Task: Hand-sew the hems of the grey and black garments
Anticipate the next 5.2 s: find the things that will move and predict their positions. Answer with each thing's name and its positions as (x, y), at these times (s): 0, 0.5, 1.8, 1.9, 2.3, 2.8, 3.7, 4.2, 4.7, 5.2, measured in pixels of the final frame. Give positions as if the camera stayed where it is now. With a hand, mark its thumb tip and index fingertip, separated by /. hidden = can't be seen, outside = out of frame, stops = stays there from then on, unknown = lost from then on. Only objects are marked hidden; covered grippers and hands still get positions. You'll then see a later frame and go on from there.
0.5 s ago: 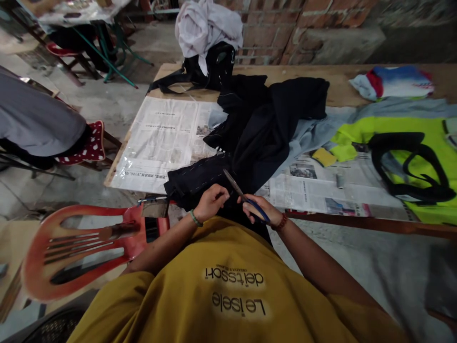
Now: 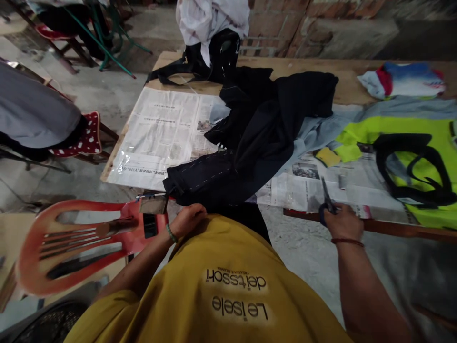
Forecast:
left hand: (205, 213)/(205, 217) (188, 216)/(191, 218) (223, 180)/(225, 182) (222, 182)/(224, 183) (218, 201)/(216, 202) (197, 178)/(197, 181) (166, 196)/(163, 199) (195, 197)/(196, 195) (195, 201)/(197, 203) (119, 208)/(113, 213)
right hand: (320, 204)/(327, 204) (291, 184)/(292, 184) (254, 164)/(254, 162) (254, 164)/(253, 162) (255, 164)/(254, 161) (254, 163)/(255, 161) (256, 160)/(258, 160) stops

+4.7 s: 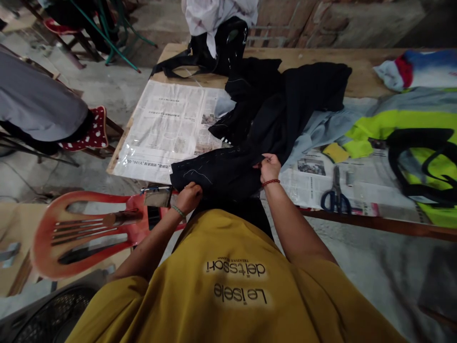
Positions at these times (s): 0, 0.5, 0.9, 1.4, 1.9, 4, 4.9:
dark navy-black garment: (264, 139) (265, 140) (264, 140) (264, 139) (263, 138) (265, 139) (274, 143)
left hand: (199, 195)/(200, 197) (125, 199)/(119, 204) (182, 199)/(183, 194) (207, 188)/(208, 190) unknown
right hand: (261, 157)/(263, 155) (262, 158)/(264, 155) (261, 156)/(263, 155) (260, 156)/(263, 155) (261, 156)/(263, 155) (259, 157)/(262, 155) (298, 153)/(306, 155)

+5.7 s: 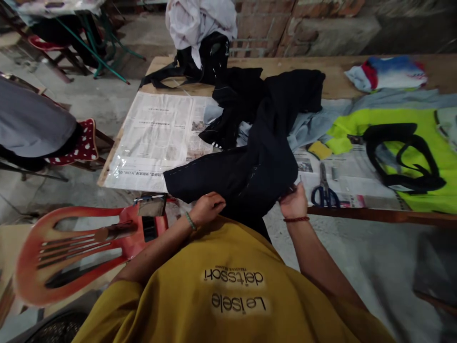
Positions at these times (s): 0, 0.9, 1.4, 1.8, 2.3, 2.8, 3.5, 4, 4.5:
dark navy-black garment: (263, 152) (263, 158) (256, 162) (256, 162) (261, 167) (254, 168) (254, 167) (249, 166) (248, 166)
left hand: (223, 203)/(225, 205) (227, 159)/(219, 164) (216, 175)/(215, 173) (223, 166)/(226, 163) (219, 151)/(220, 153) (203, 163)/(203, 163) (184, 168)/(185, 167) (230, 235)/(230, 239) (223, 229)/(224, 234)
right hand: (296, 179)/(288, 183) (291, 186)/(288, 187) (291, 189)/(294, 189) (277, 207)/(280, 206) (331, 195)/(325, 192) unknown

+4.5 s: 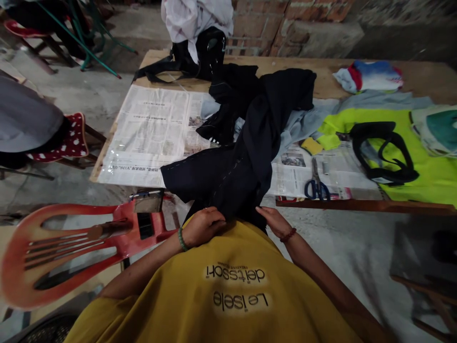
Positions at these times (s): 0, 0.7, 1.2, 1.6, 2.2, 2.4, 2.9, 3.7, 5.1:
dark navy-black garment: (246, 160) (247, 142) (250, 146) (262, 148) (256, 147) (254, 153) (260, 140) (259, 148) (253, 142)
left hand: (224, 221)/(224, 226) (204, 191)/(221, 184) (224, 205)/(242, 203) (238, 194)/(256, 183) (170, 172)/(171, 168) (169, 159)/(168, 160) (168, 171)/(174, 169) (179, 197)/(184, 198) (161, 166)/(158, 160)
right hand: (254, 209)/(259, 217) (221, 199)/(215, 195) (251, 163)/(256, 174) (294, 133)/(295, 147) (234, 145)/(230, 141) (241, 131)/(237, 132) (261, 145)/(257, 143) (257, 166)/(254, 165) (246, 168)/(242, 165)

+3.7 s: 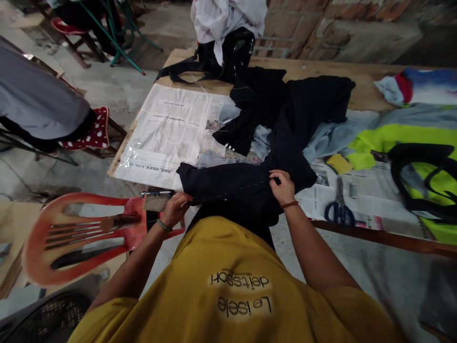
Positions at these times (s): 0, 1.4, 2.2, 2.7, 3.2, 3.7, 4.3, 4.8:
dark navy-black garment: (278, 162) (272, 154) (273, 154) (277, 149) (280, 146) (279, 148) (272, 152) (270, 155)
left hand: (188, 203)/(192, 204) (173, 168)/(171, 162) (169, 174)/(164, 160) (165, 129)/(161, 117) (177, 132)/(175, 125) (178, 144)/(174, 138) (175, 172)/(175, 156) (179, 195)/(177, 170)
right hand: (273, 179)/(270, 178) (261, 180)/(256, 175) (260, 180)/(256, 173) (255, 166)/(252, 166) (257, 152)/(262, 162) (256, 155)/(258, 163) (244, 169)/(242, 168) (248, 178)/(248, 176)

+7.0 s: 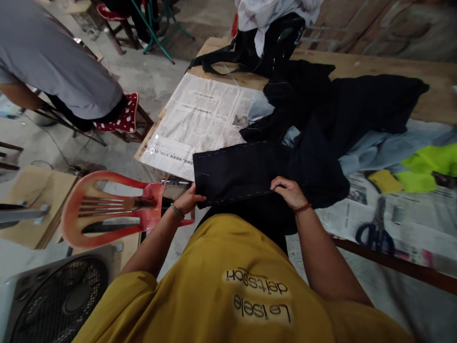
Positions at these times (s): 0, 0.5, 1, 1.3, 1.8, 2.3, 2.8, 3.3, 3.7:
blue-handled scissors: (377, 228) (377, 228) (377, 228) (377, 228) (377, 228) (377, 228) (377, 228) (376, 227) (388, 243)
dark navy-black garment: (304, 160) (303, 161) (307, 161) (306, 161) (304, 159) (304, 166) (304, 170) stops
left hand: (206, 196)/(208, 181) (203, 172)/(199, 173) (194, 161)/(194, 161) (200, 181)/(195, 164) (200, 197)/(195, 176) (209, 193)/(201, 170) (200, 182)/(194, 173) (260, 201)/(270, 196) (262, 184)/(269, 183)
right hand: (272, 188)/(272, 190) (272, 188)/(272, 190) (270, 182)/(269, 180) (271, 181)/(270, 178) (273, 181)/(272, 177) (239, 200)/(235, 201) (322, 218)/(321, 213) (364, 239)/(373, 233) (384, 251)/(373, 243)

